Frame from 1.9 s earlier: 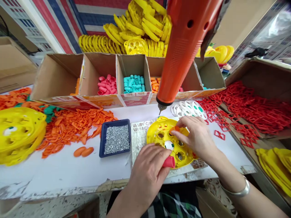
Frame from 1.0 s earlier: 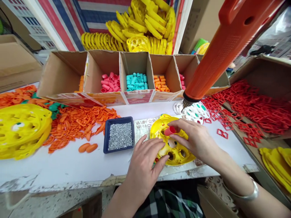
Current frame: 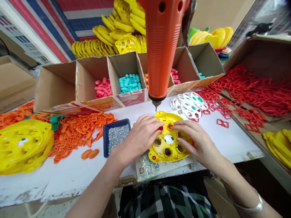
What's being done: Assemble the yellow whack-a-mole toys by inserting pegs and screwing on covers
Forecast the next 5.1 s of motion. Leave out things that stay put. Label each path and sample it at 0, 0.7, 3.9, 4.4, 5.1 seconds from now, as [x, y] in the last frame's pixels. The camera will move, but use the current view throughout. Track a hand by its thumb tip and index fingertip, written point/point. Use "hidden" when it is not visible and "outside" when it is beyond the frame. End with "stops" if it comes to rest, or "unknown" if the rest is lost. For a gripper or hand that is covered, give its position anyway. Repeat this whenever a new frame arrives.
teal peg: hidden hidden [142, 132] [151, 136] [157, 140]
orange peg: hidden hidden hidden [203, 145] [195, 151]
left hand: [162, 129]/[166, 128] [164, 127]/[157, 126] [145, 137]/[147, 124] [160, 138]/[154, 136] [158, 140]/[156, 136]

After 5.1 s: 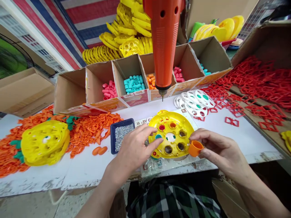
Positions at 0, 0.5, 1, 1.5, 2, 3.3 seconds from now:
orange peg: [196, 148] [195, 148] [187, 147] [188, 147] [176, 148] [168, 149]
left hand: [159, 138]/[157, 134] [158, 140]/[159, 132] [160, 141]/[157, 138] [159, 138]/[157, 135] [174, 154]/[174, 146] [169, 160]/[161, 153]
right hand: [196, 148]/[191, 140] [195, 149]/[190, 140] [189, 149]/[185, 141] [188, 149]/[185, 141] [176, 154]/[175, 143] [172, 154]/[165, 144]

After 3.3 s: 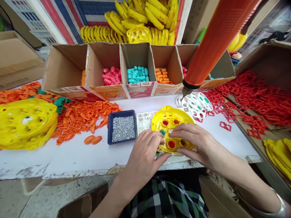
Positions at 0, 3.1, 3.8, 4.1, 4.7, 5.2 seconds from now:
pink peg: hidden hidden [155, 130] [180, 138] [180, 133] [184, 139]
teal peg: hidden hidden [220, 64] [231, 116] [219, 140] [218, 139]
right hand: [176, 148]/[169, 138] [202, 49]/[203, 47] [229, 57]/[221, 67] [231, 116]/[230, 119] [217, 141]/[214, 144] [218, 140]/[215, 143]

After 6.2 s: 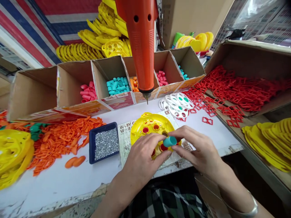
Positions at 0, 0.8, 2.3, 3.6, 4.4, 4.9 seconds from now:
teal peg: [170, 142] [164, 135] stops
red plastic frame clip: hidden hidden hidden [158, 148] [140, 157] [140, 157]
red plastic frame clip: hidden hidden hidden [204, 118] [161, 131] [161, 131]
left hand: [169, 151]/[167, 141] [166, 160]/[160, 154] [168, 151]/[170, 145] [155, 150]/[150, 146] [135, 159]/[135, 158] [134, 157]/[134, 158]
right hand: [173, 146]/[170, 136] [169, 138]/[167, 135] [205, 119]/[207, 120] [200, 113]/[203, 113] [163, 129]/[164, 130] [159, 130]/[160, 131]

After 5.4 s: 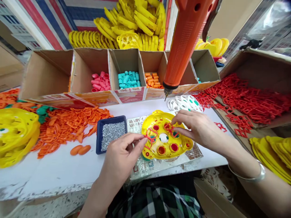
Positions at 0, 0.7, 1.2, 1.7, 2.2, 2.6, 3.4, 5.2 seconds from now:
red plastic frame clip: [150, 139] [155, 132] stops
red plastic frame clip: hidden hidden [220, 125] [220, 125] [220, 128] [221, 133] [172, 141] [167, 144]
left hand: [145, 140]/[146, 142] [152, 131]/[149, 136] [152, 131]/[148, 135] [153, 130]/[150, 136] [150, 127]/[146, 129] [159, 137]/[155, 138] [158, 131]/[158, 144] unknown
right hand: [173, 129]/[173, 127] [202, 137]/[199, 138] [207, 142]/[203, 142] [213, 142]/[210, 141] [217, 133]/[217, 133] [225, 138]/[226, 139] [179, 147]/[175, 136] outside

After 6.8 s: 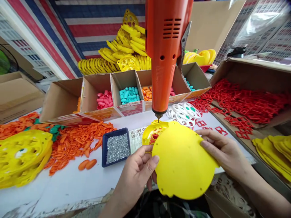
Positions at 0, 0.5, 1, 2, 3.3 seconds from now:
flat yellow cover: [183, 160] [197, 191] [180, 159] [164, 140] [164, 142]
left hand: [162, 156]/[162, 149] [175, 181]/[177, 173] [155, 155]/[146, 171] [145, 139]/[140, 147] [146, 153]/[139, 165]
right hand: [198, 140]/[193, 135] [205, 165]/[199, 158] [193, 141]/[187, 135] [181, 134]/[176, 126] [187, 140]/[181, 130]

